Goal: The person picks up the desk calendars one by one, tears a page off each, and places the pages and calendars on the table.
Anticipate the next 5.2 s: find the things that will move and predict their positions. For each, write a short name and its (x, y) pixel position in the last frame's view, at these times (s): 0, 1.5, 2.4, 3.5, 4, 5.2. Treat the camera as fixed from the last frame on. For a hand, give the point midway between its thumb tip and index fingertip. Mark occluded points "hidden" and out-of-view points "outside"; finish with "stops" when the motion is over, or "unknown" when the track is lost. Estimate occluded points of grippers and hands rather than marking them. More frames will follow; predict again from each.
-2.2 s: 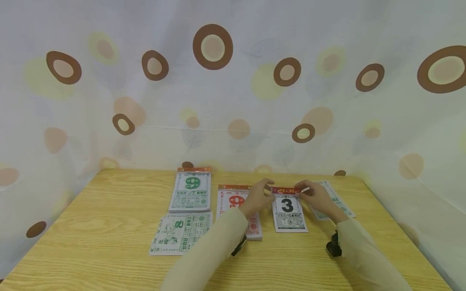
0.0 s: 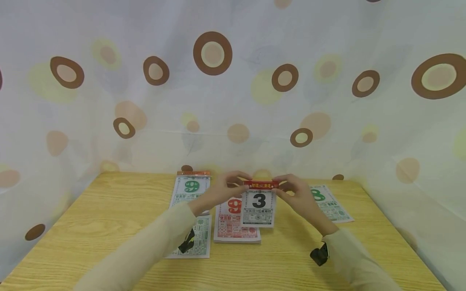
small tear-off calendar with red header and black numerals: (259, 205) (241, 189) (244, 183) (244, 183) (242, 184) (240, 187)
thin calendar page with black number 3: (258, 207) (240, 191) (243, 186) (242, 186) (242, 186) (249, 183)
left hand: (255, 182) (237, 167) (239, 162) (239, 163) stops
right hand: (277, 185) (260, 186) (246, 196) (246, 201) (252, 196) (268, 184)

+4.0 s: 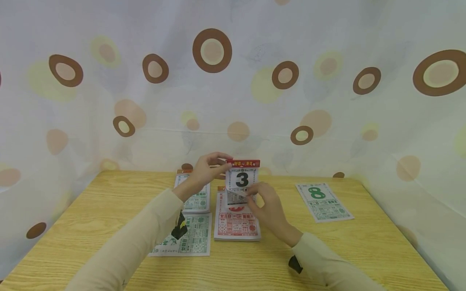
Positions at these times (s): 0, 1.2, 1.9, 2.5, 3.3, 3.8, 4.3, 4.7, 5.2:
thin calendar page with black number 3: (242, 184) (249, 181) (249, 182) (254, 184) (258, 182) (259, 184) (259, 184) (264, 182) (265, 184)
right hand: (252, 194) (268, 182) (269, 183) (273, 182) (279, 179) (281, 178) (281, 178) (283, 178) (286, 178)

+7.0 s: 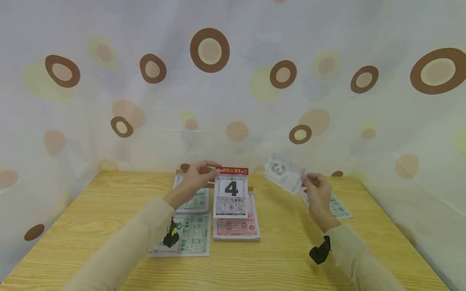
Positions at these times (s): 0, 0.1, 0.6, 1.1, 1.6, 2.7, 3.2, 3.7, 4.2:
small tear-off calendar with red header and black numerals: (231, 193) (234, 195) (251, 206) (272, 220) (279, 221) (279, 224) stops
thin calendar page with black number 3: (284, 173) (287, 174) (294, 172) (296, 176) (291, 179) (277, 184) (276, 185) stops
left hand: (226, 168) (230, 170) (246, 180) (266, 191) (272, 195) (271, 201) stops
right hand: (306, 175) (307, 175) (313, 172) (310, 170) (304, 173) (288, 189) (283, 193) stops

